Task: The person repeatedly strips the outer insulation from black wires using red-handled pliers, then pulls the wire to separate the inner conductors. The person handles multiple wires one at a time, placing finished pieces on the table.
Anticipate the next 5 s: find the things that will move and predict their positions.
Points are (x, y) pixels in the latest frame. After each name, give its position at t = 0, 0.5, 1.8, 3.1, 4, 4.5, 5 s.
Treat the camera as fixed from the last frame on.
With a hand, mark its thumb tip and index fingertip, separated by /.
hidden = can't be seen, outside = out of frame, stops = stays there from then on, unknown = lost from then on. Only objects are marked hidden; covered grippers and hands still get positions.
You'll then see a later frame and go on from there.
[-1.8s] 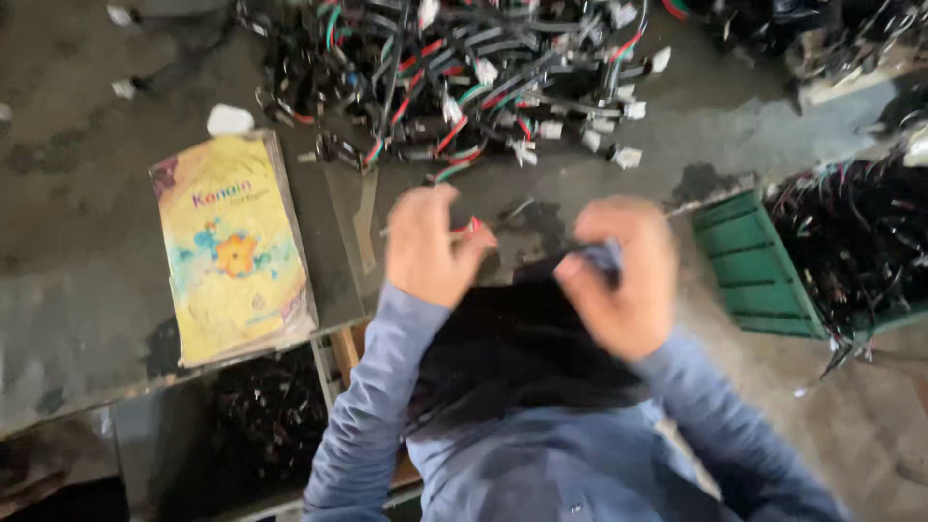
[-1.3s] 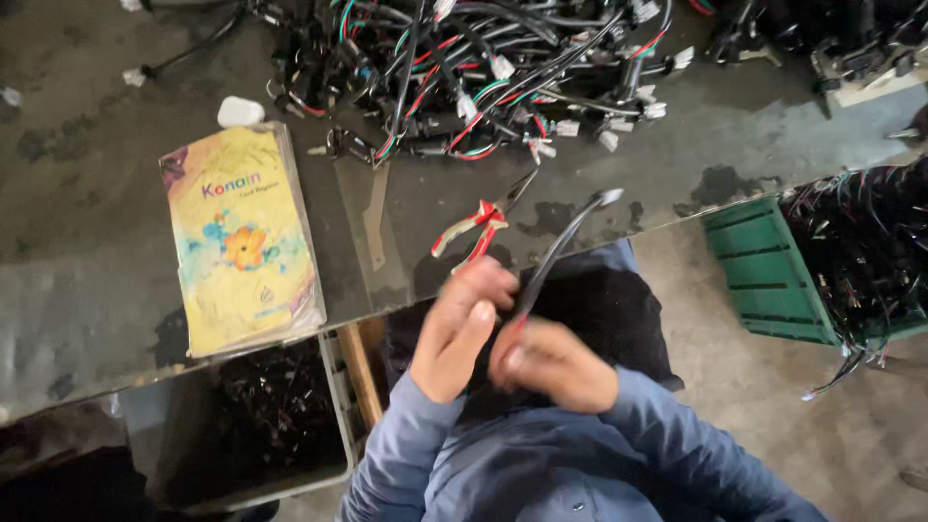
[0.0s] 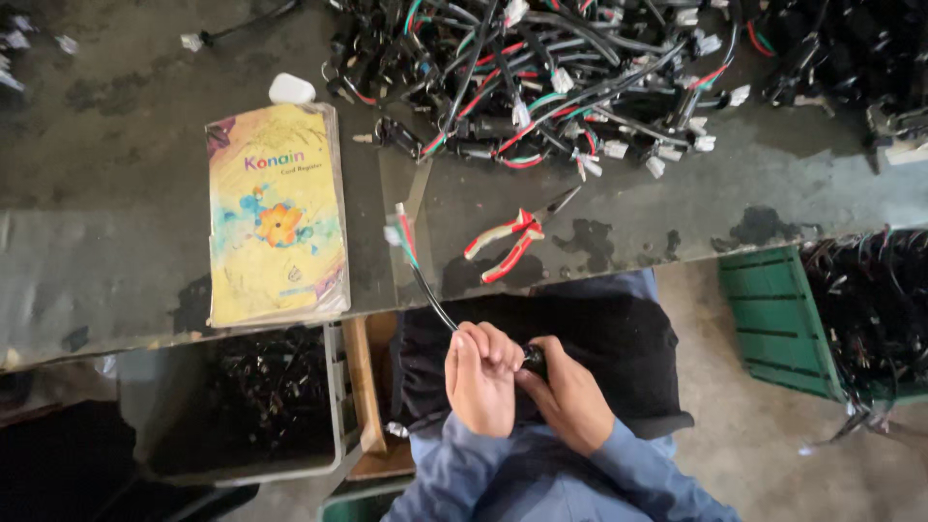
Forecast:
red-handled needle-nose pliers: (526, 225) (526, 225) (526, 225) (552, 357) (529, 363) (540, 357) (514, 321)
black cable with key switch: (447, 319) (450, 327) (484, 314) (517, 297) (501, 280) (484, 345) (730, 222)
left hand: (448, 336)/(480, 348) (510, 357)/(498, 326) (527, 382)/(535, 357) (567, 366)/(559, 351) (544, 378)/(531, 355) (547, 357)/(546, 336) (519, 329)/(511, 309)
right hand: (525, 374)/(532, 350) (526, 375)/(527, 346) (540, 373)/(545, 364) (581, 365)/(561, 338) (561, 345)/(569, 313) (574, 399)/(575, 376) (720, 241)/(724, 230)

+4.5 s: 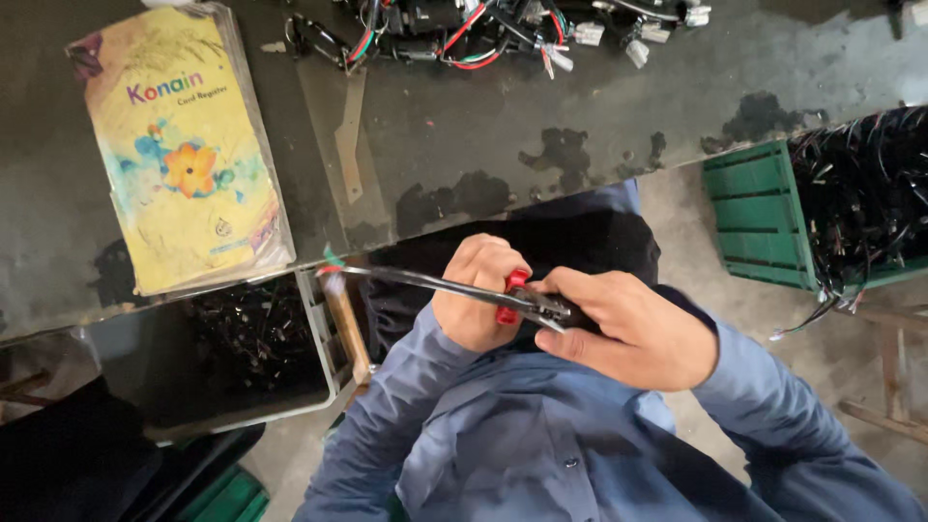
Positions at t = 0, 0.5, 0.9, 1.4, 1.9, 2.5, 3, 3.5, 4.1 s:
red-handled needle-nose pliers: (515, 297) (483, 254) (467, 111) stops
black cable with key switch: (450, 286) (752, 105) hidden hidden hidden hidden hidden hidden hidden
black cable with key switch: (371, 22) (371, 22) outside (586, 271) (487, 229) (397, 242) (464, 274) (449, 230) (435, 227)
left hand: (523, 291)/(521, 271) (490, 259)/(478, 238) outside (539, 288)/(544, 275) (480, 275)/(500, 298) (408, 265)/(448, 275) (520, 291)/(516, 275) (494, 276)/(488, 250) (501, 284)/(479, 256)
right hand: (556, 339)/(555, 313) (737, 135)/(742, 118) (545, 262)/(561, 236) (637, 216)/(607, 228) (526, 299)/(513, 263) (500, 298)/(504, 268) (539, 248)/(519, 262) (512, 302)/(515, 269) (512, 305)/(511, 265)

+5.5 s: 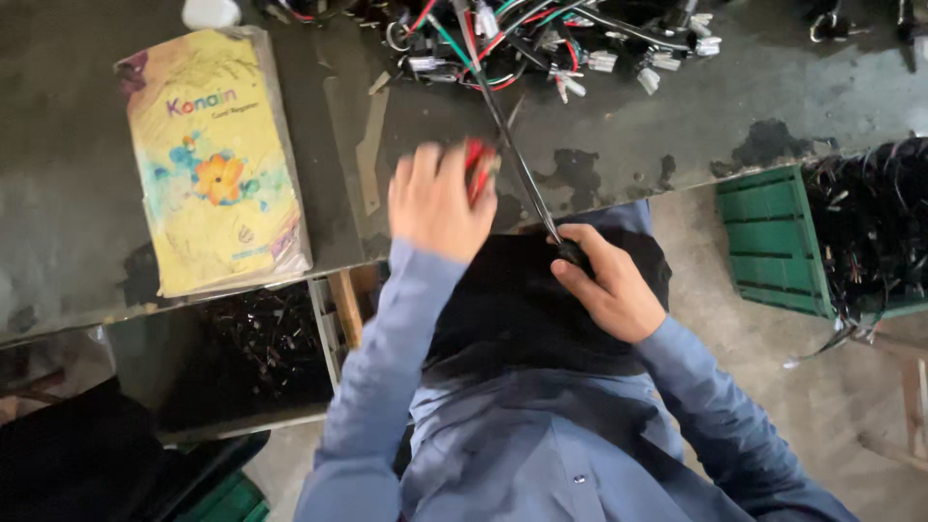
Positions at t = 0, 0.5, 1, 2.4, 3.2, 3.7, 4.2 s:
red-handled needle-nose pliers: (480, 160) (521, 291) (507, 304) (496, 275) (464, 145) (454, 156) (453, 151)
black cable with key switch: (528, 181) (475, 228) (476, 204) (717, 143) hidden hidden hidden
left hand: (491, 185)/(469, 149) (537, 303)/(528, 280) (518, 312)/(503, 298) (505, 285)/(491, 264) (479, 187)/(451, 137) (467, 175)/(435, 142) (465, 176)/(434, 143)
right hand: (558, 267)/(558, 235) (548, 308)/(535, 265) (535, 289)/(531, 261) (659, 204)/(645, 185) (529, 209)/(535, 192) outside outside

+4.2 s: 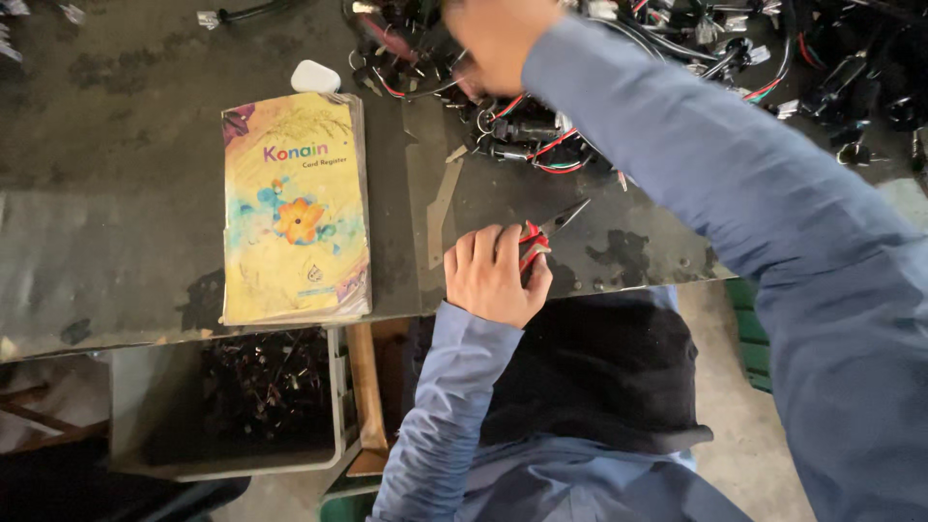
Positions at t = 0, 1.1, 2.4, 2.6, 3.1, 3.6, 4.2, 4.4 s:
red-handled needle-nose pliers: (534, 238) (538, 245) (551, 247) (547, 246) (550, 251) (584, 216) stops
bundle of black switch cables: (435, 29) (474, 31) (552, 55) (554, 82) (560, 180) (593, 131) (638, 141) (638, 141)
black cable with key switch: hidden hidden hidden hidden hidden hidden (542, 32) (525, 59)
left hand: (538, 259)/(518, 230) (542, 260)/(521, 228) (546, 262)/(525, 232) (543, 259)/(524, 230) (541, 274)/(529, 242) (561, 206)/(548, 165) (546, 92)/(545, 81) (524, 106)/(515, 84)
right hand: (471, 75)/(476, 54) (566, 94)/(585, 48) (648, 84)/(663, 51) (634, 129)/(643, 80) (623, 228)/(610, 170) (658, 182)/(644, 123) (618, 230)/(603, 190) (629, 196)/(612, 180)

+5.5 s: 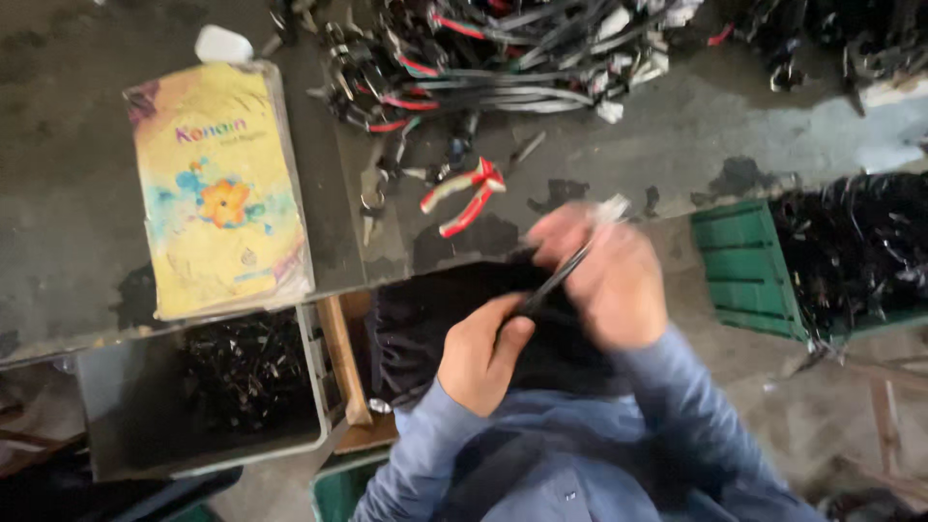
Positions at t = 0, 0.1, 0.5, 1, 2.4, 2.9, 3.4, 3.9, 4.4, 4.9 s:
red-handled needle-nose pliers: (484, 175) (484, 175) (484, 175) (484, 175) (484, 175) (484, 175) (498, 203) (523, 317) (505, 329) (507, 335)
black cable with key switch: (554, 280) (541, 296) (435, 262) (438, 263) (474, 266) (465, 270) (513, 199) (491, 273) (478, 249) (473, 250)
left hand: (523, 320)/(522, 305) (534, 323)/(525, 302) (450, 307)/(481, 314) (480, 304)/(476, 279) (522, 342)/(514, 299) (525, 337)/(531, 323) (501, 213)/(479, 182) (532, 335)/(526, 311) (511, 344)/(497, 324) (518, 348)/(503, 329)
right hand: (567, 250)/(526, 255) (588, 226)/(550, 241) (506, 346)/(500, 324) (513, 337)/(510, 303) (521, 333)/(515, 310) (533, 342)/(528, 341) (549, 290)/(547, 259) (551, 323)/(538, 278) (538, 315)/(536, 283) (542, 310)/(543, 280)

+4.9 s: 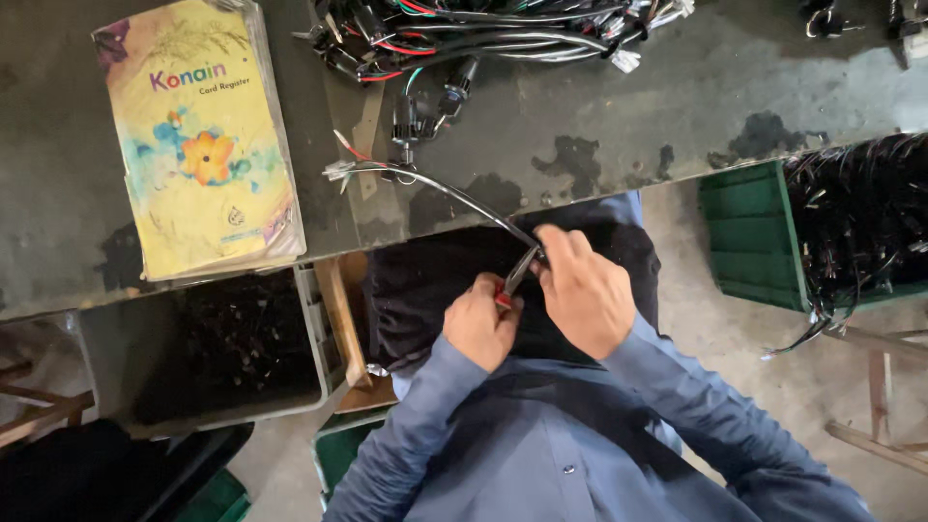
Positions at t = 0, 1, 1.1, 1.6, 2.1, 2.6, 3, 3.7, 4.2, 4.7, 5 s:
red-handled needle-nose pliers: (506, 293) (505, 283) (506, 244) (509, 99) stops
black cable with key switch: (471, 203) (549, 222) (801, 95) hidden hidden hidden hidden hidden hidden hidden hidden
black cable with key switch: hidden hidden hidden outside outside (587, 249) (594, 258) (401, 245) (451, 209) (448, 219) (444, 252)
left hand: (518, 307)/(502, 287) (518, 287)/(504, 269) (501, 253)/(494, 233) outside outside (539, 288)/(543, 281) (548, 300)/(552, 283) (410, 272)/(449, 280) (498, 269)/(489, 251) (501, 286)/(490, 258) (509, 297)/(486, 251)
right hand: (543, 267)/(545, 235) (582, 280)/(580, 259) (751, 153)/(779, 109) (568, 255)/(585, 224) (536, 279)/(538, 255) (562, 252)/(544, 250) (608, 222)/(579, 228) (525, 304)/(518, 277) (524, 302)/(513, 282) (522, 304)/(514, 271) (526, 301)/(526, 264)

